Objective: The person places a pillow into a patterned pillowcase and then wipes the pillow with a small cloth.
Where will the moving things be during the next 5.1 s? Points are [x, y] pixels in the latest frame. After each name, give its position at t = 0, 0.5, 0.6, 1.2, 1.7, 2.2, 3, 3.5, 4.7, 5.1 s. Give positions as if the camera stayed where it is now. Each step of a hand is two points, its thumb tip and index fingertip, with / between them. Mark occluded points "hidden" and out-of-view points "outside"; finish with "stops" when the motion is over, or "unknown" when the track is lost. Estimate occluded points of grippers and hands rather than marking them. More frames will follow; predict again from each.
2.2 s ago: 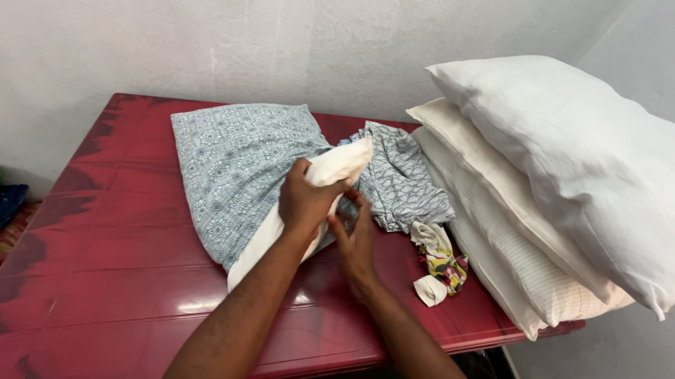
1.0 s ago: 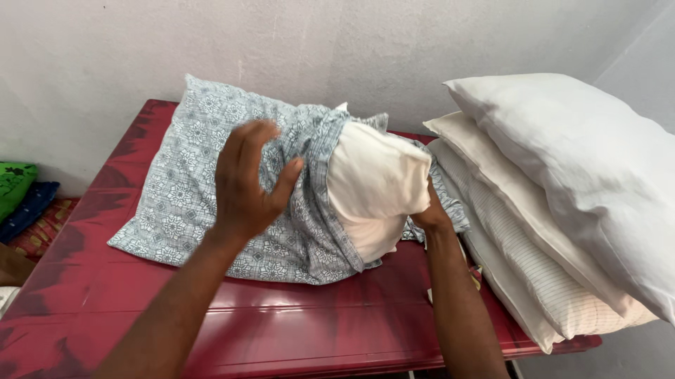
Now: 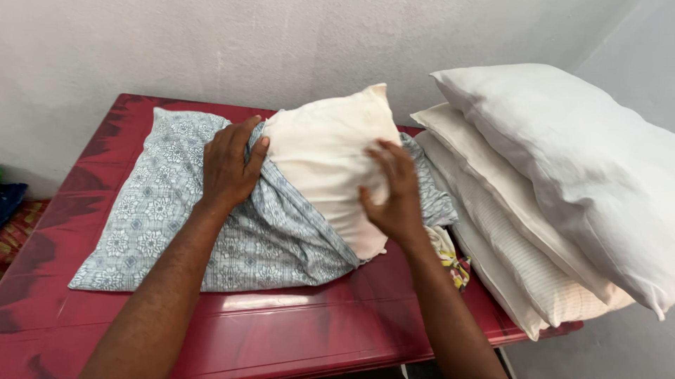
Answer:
white pillow: [332, 163] [341, 173] [338, 175] [340, 182] [333, 187] [332, 194] [338, 189] [328, 199] [332, 228] [332, 222]
blue floral patterned pillowcase: [206, 216] [209, 208] [209, 208] [207, 207] [200, 205] [200, 204] [195, 204] [188, 183] [166, 202] [177, 208]
left hand: [265, 140]/[258, 126] [330, 243]/[328, 191] [339, 278]/[358, 227] [317, 264]/[331, 260] [305, 282]/[292, 267] [290, 268]/[290, 229] [299, 138]/[289, 129] [288, 126]/[278, 110] [269, 174]/[239, 145] [259, 159]/[228, 130]
right hand: [362, 192]/[370, 154] [347, 238]/[345, 207] [348, 243]/[346, 210] [365, 248]/[342, 215] [385, 210]/[359, 194] [362, 252]/[358, 212] [297, 278]/[297, 227] [308, 183]/[326, 123] [318, 192]/[302, 151] [345, 182]/[320, 152]

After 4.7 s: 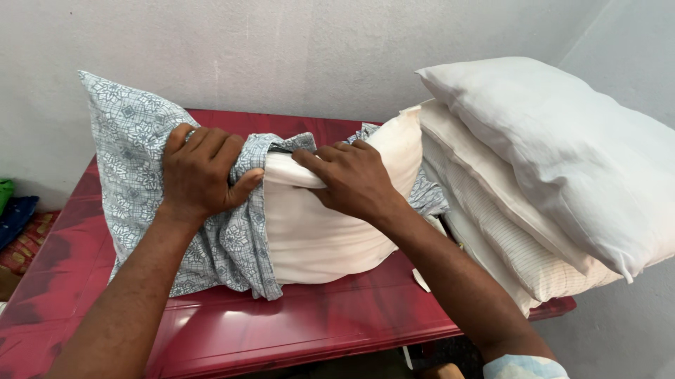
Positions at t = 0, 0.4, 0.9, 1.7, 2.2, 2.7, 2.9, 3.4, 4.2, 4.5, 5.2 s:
white pillow: [327, 221] [327, 216] [317, 215] [356, 197] [336, 203] [344, 226] [347, 227] [351, 221] [349, 225] [344, 237] [342, 241]
blue floral patterned pillowcase: [174, 200] [183, 206] [200, 210] [219, 173] [232, 154] [241, 186] [240, 185] [237, 186] [225, 218] [228, 224] [218, 216]
left hand: [267, 171]/[238, 147] [256, 158]/[228, 134] [202, 123]/[182, 124] [175, 130]/[115, 85] [176, 190]/[184, 168] [223, 180]/[221, 173] [226, 172]/[234, 168] [209, 171]/[182, 172] [153, 189]/[145, 193] [229, 171]/[215, 165] [282, 172]/[266, 163]
right hand: [312, 188]/[295, 149] [337, 177]/[312, 149] [308, 221]/[316, 169] [371, 137]/[363, 104] [358, 116]/[360, 94] [288, 240]/[294, 205] [287, 270]/[286, 208] [311, 237]/[279, 215] [311, 293]/[286, 259] [306, 239]/[303, 219] [314, 192]/[332, 170]

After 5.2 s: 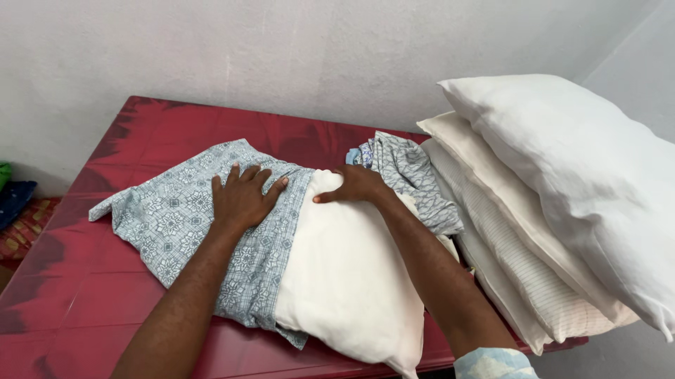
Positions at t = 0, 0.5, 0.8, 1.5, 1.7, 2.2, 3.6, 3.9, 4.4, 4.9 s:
white pillow: [343, 258] [345, 265] [350, 246] [363, 258] [355, 256] [353, 260] [314, 228] [310, 225] [313, 217] [301, 207]
blue floral patterned pillowcase: [211, 226] [224, 243] [227, 216] [226, 220] [205, 217] [217, 225] [167, 199] [166, 198] [171, 199] [171, 193]
left hand: [283, 182]/[266, 170] [275, 120]/[271, 118] [257, 101]/[245, 104] [195, 96]/[173, 113] [153, 97]/[131, 116] [293, 146]/[273, 124] [246, 217]/[231, 203] [223, 228]/[200, 215] [200, 235]/[168, 227] [131, 174]/[129, 173]
right hand: [316, 205]/[335, 180] [330, 202]/[312, 180] [336, 200]/[321, 176] [326, 219]/[318, 166] [336, 227]/[321, 172] [328, 229]/[321, 176] [290, 236]/[289, 216] [269, 303]/[262, 249] [304, 253]/[275, 233] [347, 222]/[328, 198]

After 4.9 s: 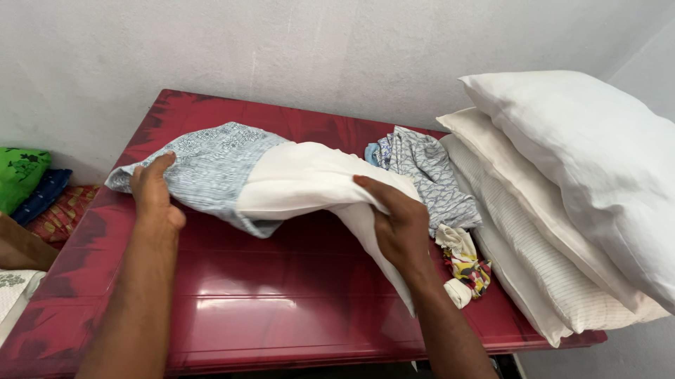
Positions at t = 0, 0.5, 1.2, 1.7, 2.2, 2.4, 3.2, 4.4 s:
white pillow: [327, 189] [317, 231] [320, 243] [321, 237] [341, 234] [373, 208] [330, 181] [314, 228]
blue floral patterned pillowcase: [206, 174] [202, 185] [180, 180] [179, 184] [179, 189] [189, 204] [180, 204] [180, 204]
left hand: [172, 154]/[169, 154] [189, 160]/[167, 160] [261, 139]/[254, 143] [245, 140]/[238, 148] [240, 161]/[240, 161] [246, 169]/[238, 161] [229, 198]/[241, 184] [278, 221]/[251, 198]
right hand: [371, 204]/[355, 180] [326, 313]/[323, 277] [315, 185]/[333, 154] [324, 185]/[329, 153] [370, 178]/[380, 149] [419, 160]/[432, 129] [418, 142]/[420, 148] [443, 256]/[445, 233]

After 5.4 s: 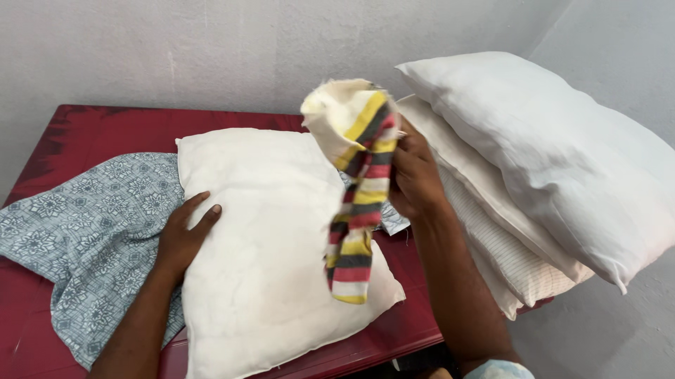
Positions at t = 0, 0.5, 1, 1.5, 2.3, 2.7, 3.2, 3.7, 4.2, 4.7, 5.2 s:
white pillow: [274, 247] [278, 241] [278, 247] [246, 206] [263, 249] [271, 252] [260, 244] [278, 234] [263, 239] [257, 240] [254, 239]
small multicolored striped cloth: [353, 174] [272, 260] [363, 269] [351, 128] [286, 199] [278, 210] [278, 142] [175, 186] [347, 131] [280, 163] [345, 139]
left hand: [221, 210]/[211, 198] [227, 218]/[206, 191] [224, 191]/[229, 199] [264, 270]/[245, 254] [154, 207]/[108, 205] [160, 198]/[160, 196] [142, 199]/[165, 193] [153, 206]/[158, 202] [152, 208]/[143, 195] [162, 220]/[154, 198] [151, 209]/[153, 193]
right hand: [372, 143]/[362, 124] [286, 303]/[277, 248] [356, 283]/[379, 243] [374, 149]/[367, 121] [323, 191]/[316, 166] [293, 230]/[278, 204] [288, 160]/[291, 153] [198, 207]/[188, 196] [342, 139]/[343, 134] [287, 175]/[289, 169] [339, 143]/[340, 133]

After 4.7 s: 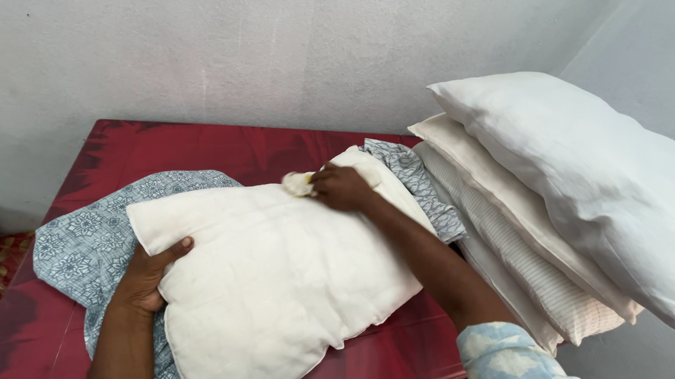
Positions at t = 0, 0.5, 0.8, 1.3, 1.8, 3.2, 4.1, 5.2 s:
white pillow: [285, 263] [282, 263] [296, 267] [300, 268] [294, 265] [284, 264] stops
small multicolored striped cloth: [308, 183] [374, 160] [248, 209] [179, 246] outside [280, 224] [348, 172] [367, 201]
left hand: [193, 242]/[184, 218] [183, 230]/[184, 213] [146, 210]/[174, 207] [131, 215]/[170, 208] [118, 214]/[162, 209] [207, 252]/[185, 222] [239, 268]/[234, 237] [276, 262]/[277, 233]
right hand: [315, 195]/[316, 189] [368, 164]/[369, 153] [252, 215]/[251, 209] [183, 265]/[175, 247] outside/[215, 374] [291, 244]/[270, 230] [349, 187]/[344, 180] [378, 216]/[365, 206]

